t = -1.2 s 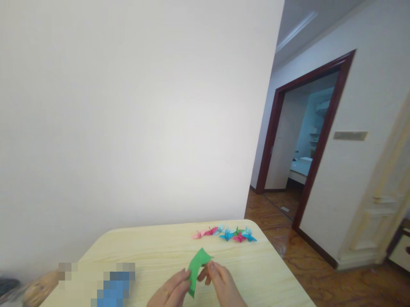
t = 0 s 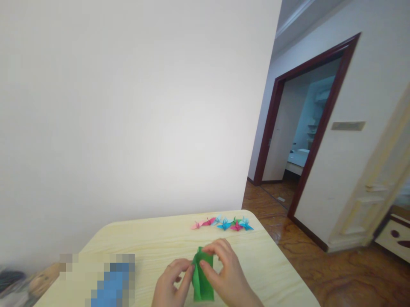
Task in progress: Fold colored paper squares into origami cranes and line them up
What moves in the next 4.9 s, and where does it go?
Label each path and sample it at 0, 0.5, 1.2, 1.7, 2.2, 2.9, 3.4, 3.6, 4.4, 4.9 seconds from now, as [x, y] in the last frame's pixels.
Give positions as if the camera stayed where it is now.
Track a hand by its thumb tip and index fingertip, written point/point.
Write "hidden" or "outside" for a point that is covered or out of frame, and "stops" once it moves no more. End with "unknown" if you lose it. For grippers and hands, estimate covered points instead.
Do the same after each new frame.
green origami paper: [202, 277] [205, 293] [204, 299] [192, 274] [190, 263] [194, 275] [191, 277] [191, 271] [189, 267] [189, 268]
left hand: [195, 268]/[196, 267] [200, 276]/[202, 273] [199, 278]/[202, 280] [188, 260]/[183, 266] [183, 282]/[188, 263] [190, 282]/[189, 277] [188, 279]/[189, 277] stops
right hand: [204, 264]/[202, 257] [197, 269]/[199, 269] [198, 267]/[198, 270] [188, 297]/[198, 280] [202, 274]/[200, 268] [201, 282]/[196, 265] [201, 277]/[198, 263] [200, 278]/[196, 267] [197, 281]/[197, 275] [196, 282]/[196, 276]

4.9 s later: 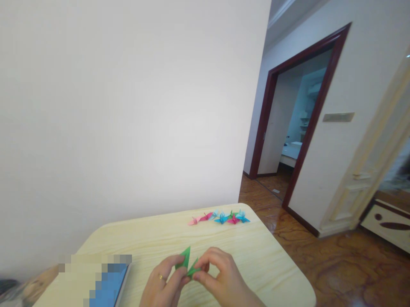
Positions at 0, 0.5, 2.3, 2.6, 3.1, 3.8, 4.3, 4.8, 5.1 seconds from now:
green origami paper: [186, 263] [186, 264] [186, 269] [189, 273] [192, 276] [186, 272] [188, 257] [192, 262] [193, 267]
right hand: [194, 276]/[194, 271] [194, 279]/[196, 276] [192, 284]/[186, 272] [188, 283]/[188, 278] [190, 280]/[189, 279] [200, 262]/[197, 259] [193, 270]/[190, 274] [191, 268]/[186, 273] [194, 275]/[191, 285]

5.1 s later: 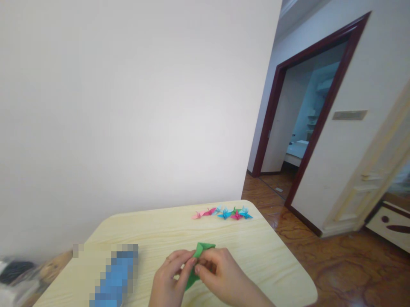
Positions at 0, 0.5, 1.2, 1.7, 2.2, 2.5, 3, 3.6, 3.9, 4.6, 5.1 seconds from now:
green origami paper: [197, 258] [202, 279] [203, 280] [208, 286] [203, 282] [202, 282] [194, 280] [197, 274] [196, 262] [194, 272] [192, 279]
left hand: [196, 262]/[198, 255] [198, 266]/[201, 268] [196, 270]/[199, 265] [197, 283]/[202, 279] [194, 276]/[192, 273] [193, 276]/[194, 268] [191, 269]/[189, 261] [187, 271]/[192, 260] [190, 268]/[192, 256] [189, 267]/[194, 262] [190, 269]/[193, 266]
right hand: [199, 265]/[196, 275] [199, 261]/[199, 257] [203, 252]/[204, 262] [202, 251]/[201, 257] [200, 269]/[199, 266] [201, 267]/[198, 263] [201, 266]/[201, 258] [204, 258]/[203, 247] [203, 260]/[199, 247] [201, 265]/[196, 260] [200, 261]/[199, 265]

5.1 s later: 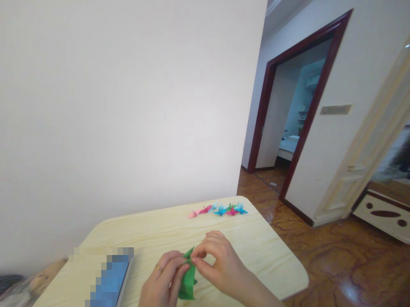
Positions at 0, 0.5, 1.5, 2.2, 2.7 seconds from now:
green origami paper: [188, 276] [187, 281] [184, 250] [190, 253] [194, 281]
left hand: [186, 267]/[188, 264] [185, 268]/[180, 260] [179, 259]/[170, 257] [187, 264]/[187, 257] [192, 266]/[193, 262]
right hand: [195, 259]/[195, 263] [196, 262]/[193, 259] [193, 259]/[188, 262] [191, 261]/[185, 268] [198, 259]/[193, 256]

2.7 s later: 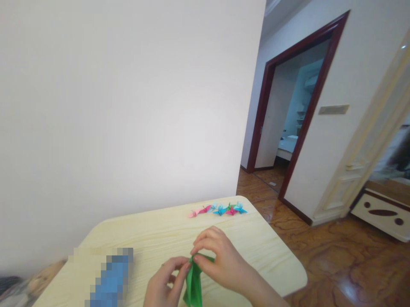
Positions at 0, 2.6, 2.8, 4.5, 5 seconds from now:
green origami paper: [194, 280] [202, 278] [197, 268] [191, 264] [191, 282]
right hand: [198, 259]/[192, 255] [193, 250]/[188, 252] [201, 258]/[198, 249] [193, 280]/[195, 269] [201, 267]/[201, 275]

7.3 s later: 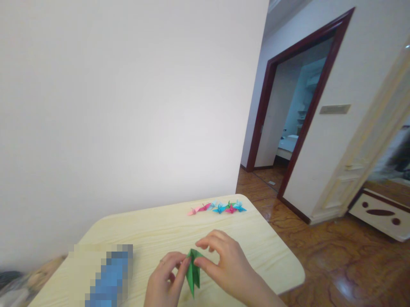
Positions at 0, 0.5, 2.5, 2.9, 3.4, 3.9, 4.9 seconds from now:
green origami paper: [193, 270] [196, 282] [198, 275] [189, 271] [187, 268] [193, 259] [192, 259]
left hand: [191, 260]/[192, 261] [196, 267]/[197, 272] unknown
right hand: [197, 263]/[196, 249] [195, 261]/[195, 262] [201, 266]/[195, 265] [210, 242]/[207, 245] [192, 269]/[190, 266] [197, 259]/[202, 255] [199, 258]/[201, 249]

